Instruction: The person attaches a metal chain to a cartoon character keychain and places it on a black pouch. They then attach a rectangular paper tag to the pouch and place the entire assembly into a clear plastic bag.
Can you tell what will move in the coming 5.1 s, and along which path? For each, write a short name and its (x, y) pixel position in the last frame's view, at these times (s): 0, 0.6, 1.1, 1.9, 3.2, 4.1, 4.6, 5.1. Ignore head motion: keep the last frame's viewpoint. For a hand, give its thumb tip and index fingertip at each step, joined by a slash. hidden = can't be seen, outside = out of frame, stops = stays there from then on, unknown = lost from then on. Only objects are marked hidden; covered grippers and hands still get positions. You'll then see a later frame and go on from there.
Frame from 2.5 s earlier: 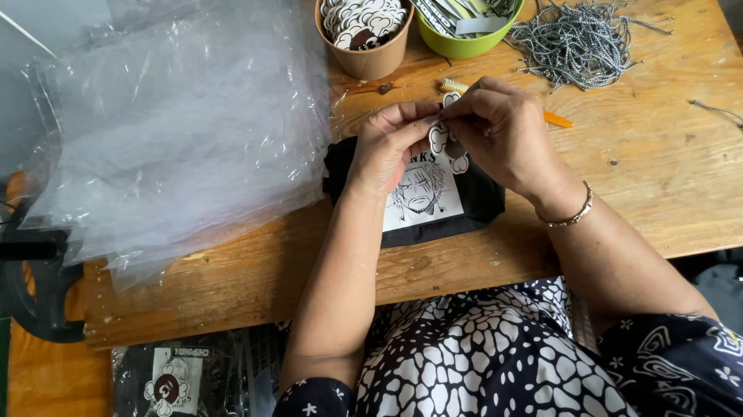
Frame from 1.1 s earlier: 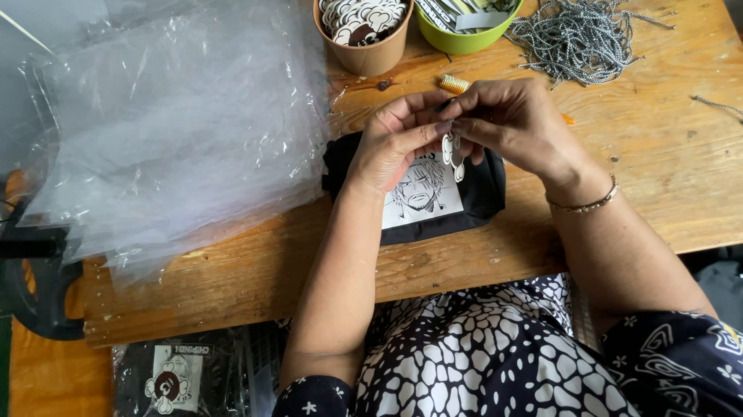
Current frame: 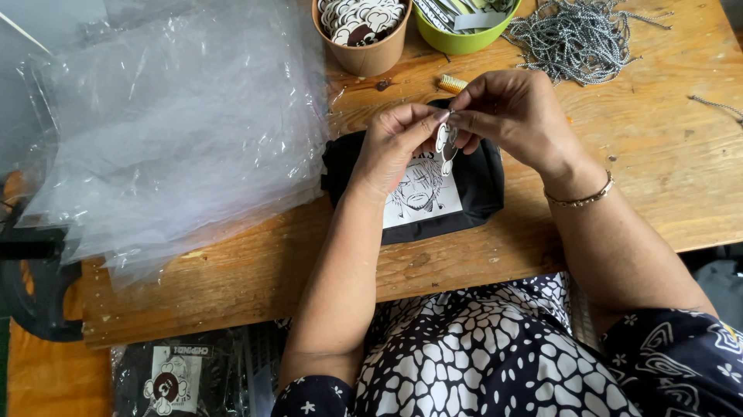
brown and white skull-and-crossbones tag: (448, 142) (453, 141) (461, 133) (459, 132) (460, 137) (465, 127) (462, 131) (461, 125)
left hand: (442, 117)/(447, 120) (440, 116)/(445, 117) (445, 119)/(451, 116) (443, 117)/(452, 118) (443, 114)/(452, 113) (445, 114)/(452, 108) (443, 111)/(448, 116) (449, 117)/(451, 102)
right hand: (446, 116)/(453, 116) (451, 114)/(449, 113) (447, 115)/(451, 111) (452, 112)/(456, 104) (451, 103)/(459, 104) (446, 104)/(460, 107) (453, 107)/(461, 104) (452, 102)/(460, 104)

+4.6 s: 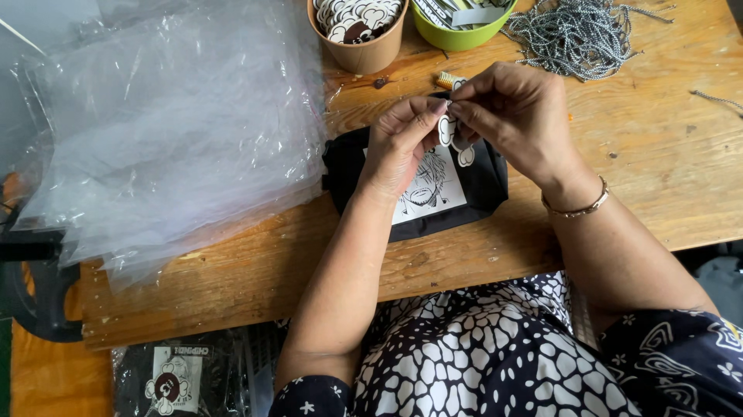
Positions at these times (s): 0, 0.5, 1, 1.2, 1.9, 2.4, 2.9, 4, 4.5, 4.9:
brown and white skull-and-crossbones tag: (459, 130) (457, 124) (459, 128) (458, 128) (455, 135) (445, 126) (431, 147) (451, 172) (452, 168) (445, 169)
short silver chain cord: hidden hidden hidden hidden hidden hidden (468, 138) (454, 101) stops
left hand: (439, 109)/(444, 115) (445, 116)/(447, 100) (442, 112)/(446, 102) (444, 112)/(445, 102) (434, 113)/(438, 93) (424, 104)/(423, 82) (393, 104)/(383, 80) (428, 125)/(436, 108) (424, 121)/(432, 112) (429, 112)/(432, 106)
right hand: (449, 105)/(456, 102) (448, 100)/(456, 102) (445, 101)/(455, 101) (447, 103)/(454, 100) (446, 105)/(451, 101) (445, 111)/(449, 110) (466, 126)/(441, 123) (444, 103)/(436, 103) (446, 100)/(436, 121) (447, 104)/(440, 110)

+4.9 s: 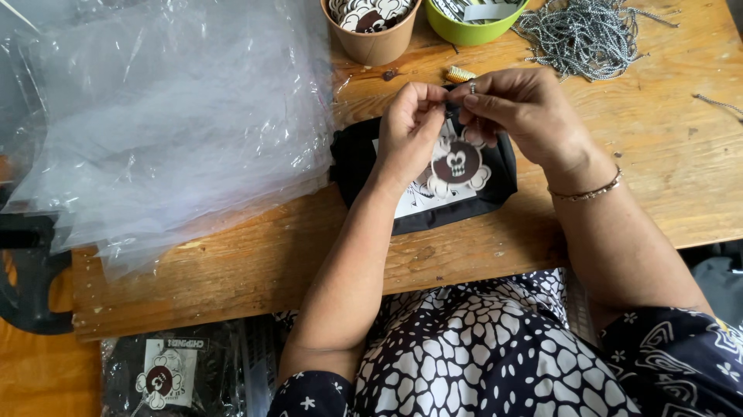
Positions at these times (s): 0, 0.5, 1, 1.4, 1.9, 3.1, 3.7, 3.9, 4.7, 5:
brown and white skull-and-crossbones tag: (456, 162) (460, 155) (452, 157) (458, 157) (459, 159) (478, 174) (477, 173) (479, 172) (478, 176) (478, 180)
short silver chain cord: (470, 93) (464, 91) (452, 101) (451, 98) (457, 103) (455, 117) (463, 109) (467, 110) (467, 121) (465, 124)
left hand: (442, 105)/(444, 99) (438, 98)/(440, 91) (436, 97)/(440, 92) (445, 91)/(442, 83) (449, 100)/(449, 94) (444, 111)/(449, 113) (434, 121)/(447, 113) (455, 108)/(457, 104) (467, 100)/(455, 108) (468, 107)/(462, 110)
right hand: (462, 97)/(454, 102) (456, 94)/(452, 100) (449, 107)/(441, 109) (446, 106)/(449, 116) (452, 112)/(458, 124) (455, 132)/(463, 141) (460, 116)/(464, 127) (461, 119)/(476, 137) (463, 136)/(470, 146) (464, 136)/(470, 144)

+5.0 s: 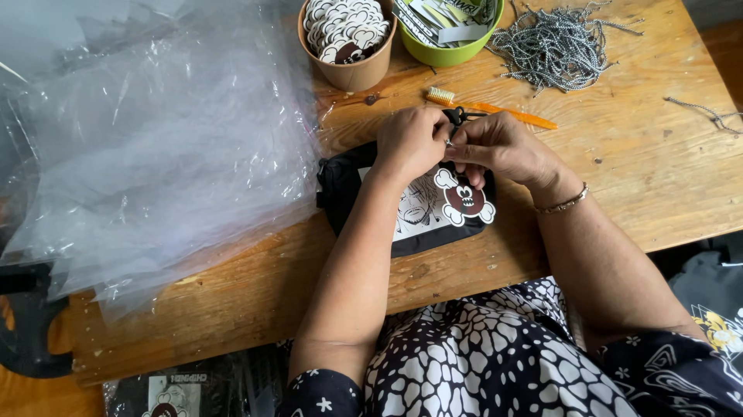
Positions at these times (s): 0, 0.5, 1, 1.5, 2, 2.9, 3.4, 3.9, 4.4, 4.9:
brown and white skull-and-crossbones tag: (464, 197) (464, 195) (464, 195) (464, 195) (462, 195) (447, 166) stops
left hand: (449, 126)/(444, 129) (452, 122)/(442, 123) (454, 121)/(441, 127) (443, 124)/(443, 114) (420, 125)/(420, 117) (426, 125)/(425, 117) (417, 125)/(426, 113) stops
right hand: (447, 156)/(454, 163) (445, 155)/(452, 161) (444, 154)/(452, 162) (442, 149)/(449, 160) (440, 154)/(446, 166) (434, 129)/(432, 122) (432, 129)/(435, 121) stops

